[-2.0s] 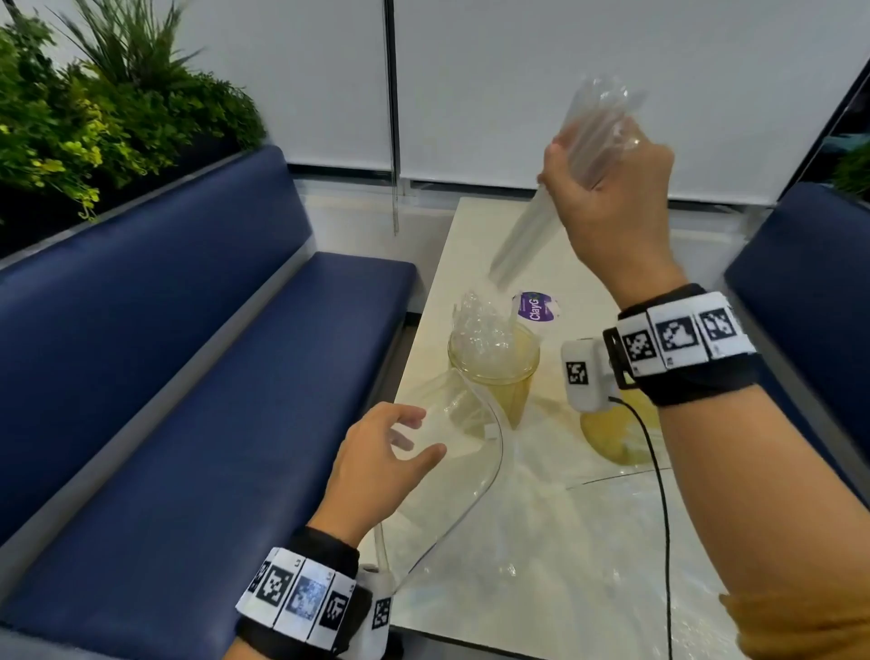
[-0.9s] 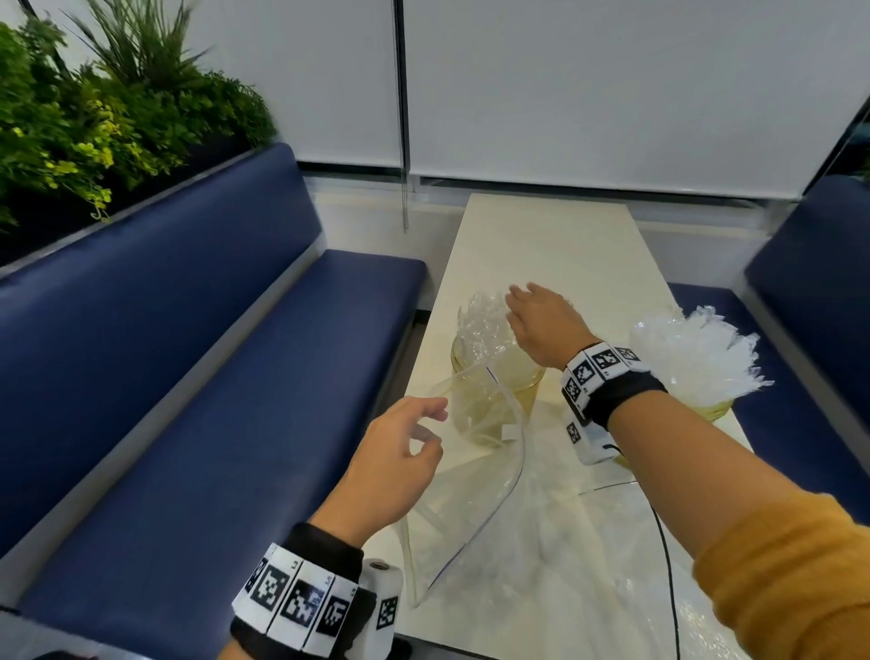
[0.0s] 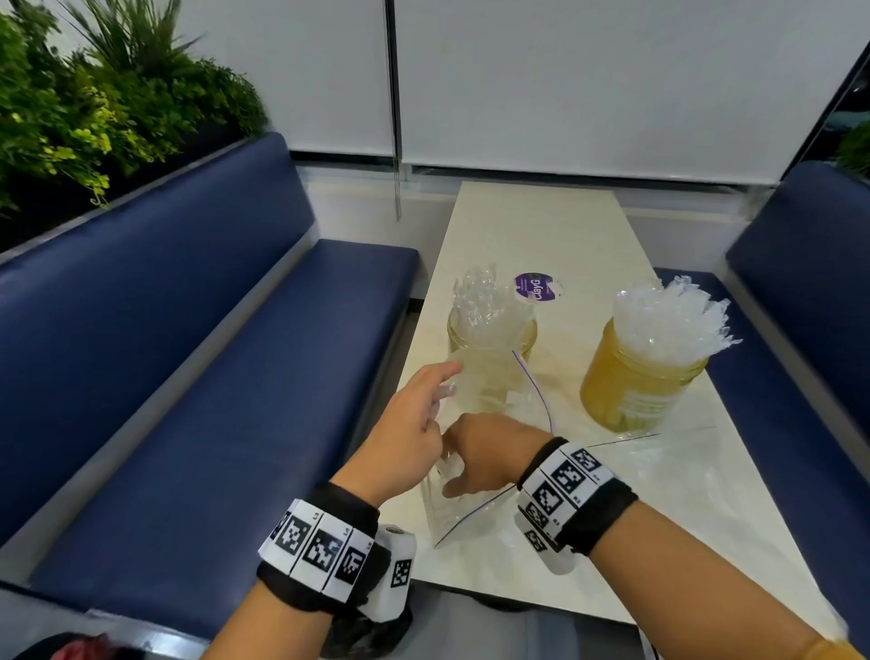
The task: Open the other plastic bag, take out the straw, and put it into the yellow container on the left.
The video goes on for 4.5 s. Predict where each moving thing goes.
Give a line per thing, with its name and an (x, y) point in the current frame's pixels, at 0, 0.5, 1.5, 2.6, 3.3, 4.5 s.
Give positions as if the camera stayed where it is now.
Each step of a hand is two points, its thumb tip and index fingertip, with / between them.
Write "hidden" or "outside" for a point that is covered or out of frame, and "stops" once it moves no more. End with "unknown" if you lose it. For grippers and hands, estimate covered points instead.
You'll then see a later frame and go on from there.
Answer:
clear zip plastic bag: (492, 456) (480, 462) (489, 477) (467, 453) (468, 442) (478, 457)
bunch of clear wrapped straws: hidden (453, 391) (452, 352) (540, 199) (513, 296) hidden
left hand: (418, 421)/(464, 369) (472, 398)/(458, 360) (474, 368)/(455, 398) (436, 390)/(431, 377) (440, 380)/(440, 366) (423, 420)/(441, 407)
right hand: (444, 491)/(438, 458) (446, 413)/(441, 400) (420, 269)/(434, 297) (535, 145)/(545, 157) (495, 291)/(503, 262) (481, 485)/(434, 470)

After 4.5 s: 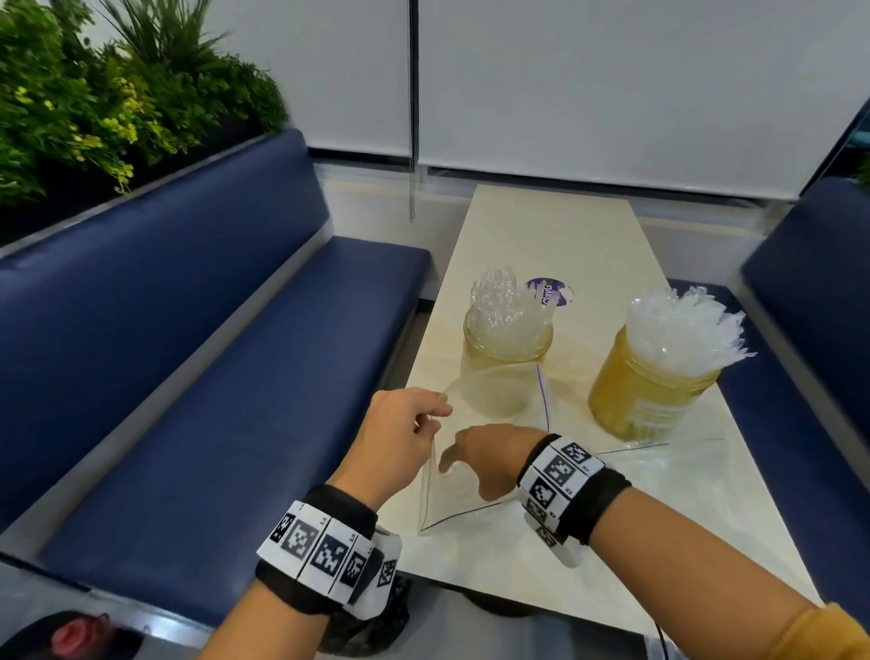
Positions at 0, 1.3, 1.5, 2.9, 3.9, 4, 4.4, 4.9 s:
clear zip plastic bag: (487, 456) (500, 491) (500, 491) (475, 447) (476, 440) (477, 440) (484, 434) (503, 422)
bunch of clear wrapped straws: hidden (457, 351) (456, 348) (587, 158) (534, 267) (528, 281) hidden hidden
left hand: (433, 417)/(451, 405) (499, 394)/(473, 353) (484, 384)/(473, 375) (450, 411)/(437, 381) (445, 392)/(441, 372) (448, 391)/(443, 371) (439, 408)/(461, 368) (445, 421)/(466, 371)
right hand: (488, 485)/(441, 468) (436, 342)/(435, 336) (421, 327)/(430, 296) (573, 119)/(584, 117) (521, 252)/(531, 197) (521, 258)/(511, 231) (515, 273)/(511, 265) (488, 280)/(512, 309)

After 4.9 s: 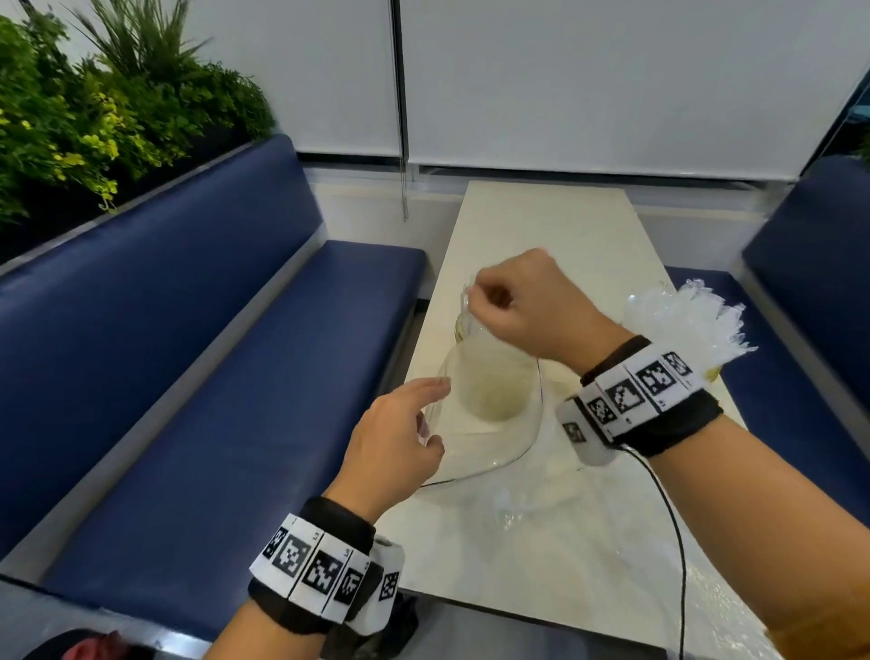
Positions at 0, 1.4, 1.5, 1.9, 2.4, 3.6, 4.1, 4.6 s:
clear zip plastic bag: (492, 435) (491, 500) (491, 500) (491, 500) (491, 500) (495, 439) (502, 441) (485, 467)
bunch of clear wrapped straws: hidden (449, 351) (448, 346) (458, 386) (440, 346) (523, 281) hidden hidden
left hand: (435, 434)/(455, 382) (497, 415)/(477, 407) (495, 413)/(484, 405) (492, 401)/(485, 412) (481, 405)/(475, 396) (460, 409)/(455, 390) (433, 438)/(460, 377) (430, 444)/(464, 382)
right hand: (471, 288)/(498, 317) (423, 360)/(415, 347) (424, 360)/(422, 321) (416, 312)/(402, 311) (417, 343)/(454, 368) (494, 249)/(529, 203) (497, 273)/(499, 255) (497, 454)/(476, 428)

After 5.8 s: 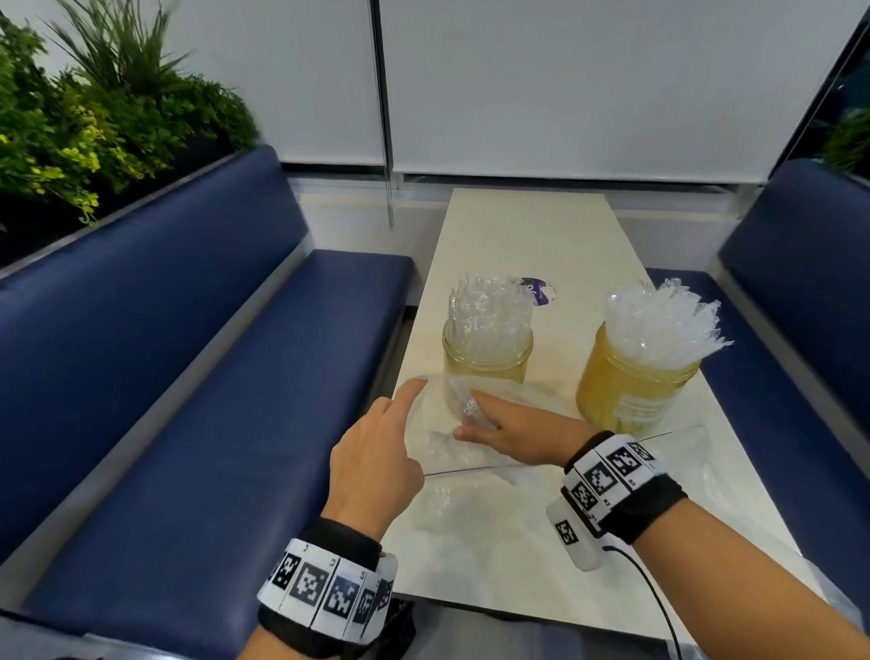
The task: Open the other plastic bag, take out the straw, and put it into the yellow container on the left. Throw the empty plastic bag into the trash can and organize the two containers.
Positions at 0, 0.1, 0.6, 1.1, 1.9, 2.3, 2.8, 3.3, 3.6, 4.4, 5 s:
clear zip plastic bag: (487, 469) (487, 472) (473, 474) (469, 466) (482, 469) (485, 472) (501, 473) (530, 452) (644, 458) (715, 507) (665, 534)
second clear zip plastic bag: (714, 497) (714, 497) (714, 497) (714, 497) (714, 497) (714, 497) (714, 497) (714, 497) (714, 497) (714, 497) (781, 604)
bunch of clear wrapped straws: (470, 408) (464, 407) (509, 191) (507, 247) hidden hidden hidden hidden hidden hidden hidden
left hand: (397, 456)/(430, 379) (403, 463)/(427, 380) (411, 472)/(400, 426) (418, 430)/(412, 451) (425, 445)/(416, 454) (435, 446)/(421, 472) (446, 489)/(446, 507) (414, 448)/(425, 460) (574, 468)/(528, 426) (682, 483)/(648, 482) (609, 542)/(598, 521)
right hand: (452, 430)/(461, 421) (447, 427)/(457, 426) (488, 161)/(484, 168) (490, 224)/(493, 229) (475, 291)/(471, 281) (473, 294)/(478, 269) (551, 480)/(594, 537) (656, 522)/(643, 494) (787, 554)/(787, 560) (785, 597)/(781, 617) (751, 589)/(792, 592)

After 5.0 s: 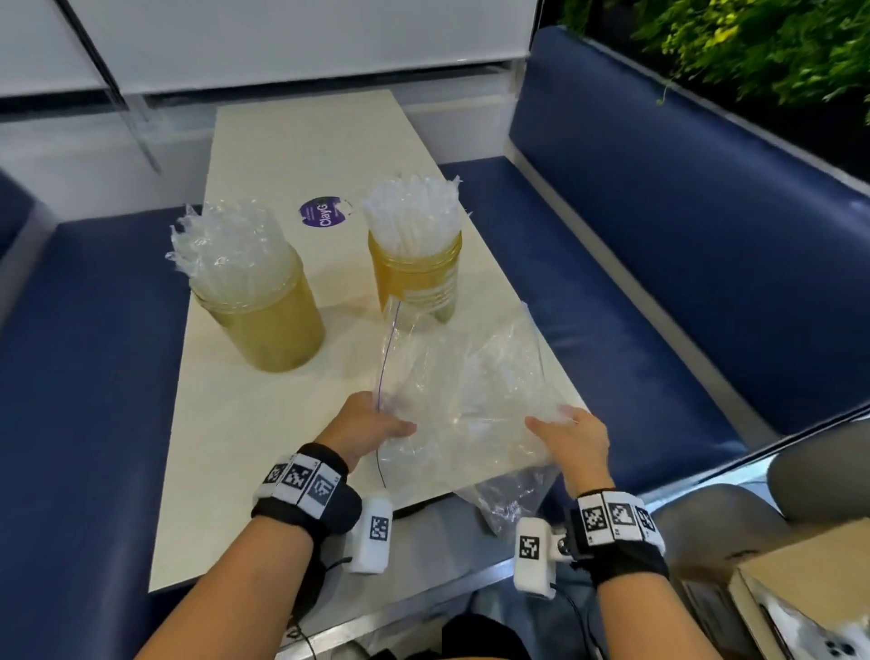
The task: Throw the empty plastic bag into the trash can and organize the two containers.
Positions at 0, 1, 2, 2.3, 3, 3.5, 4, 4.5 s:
clear zip plastic bag: (462, 401) (345, 435) (309, 423) (293, 417) hidden hidden (195, 548) hidden
second clear zip plastic bag: (506, 429) (372, 429) (307, 458) (296, 460) hidden hidden (197, 555) hidden
left hand: (414, 429)/(406, 415) (276, 399)/(288, 414) (286, 430)/(239, 343) (246, 408)/(237, 380) unknown
right hand: (527, 417)/(557, 405) (463, 375)/(439, 389) (355, 398)/(341, 387) (345, 413)/(345, 359) unknown

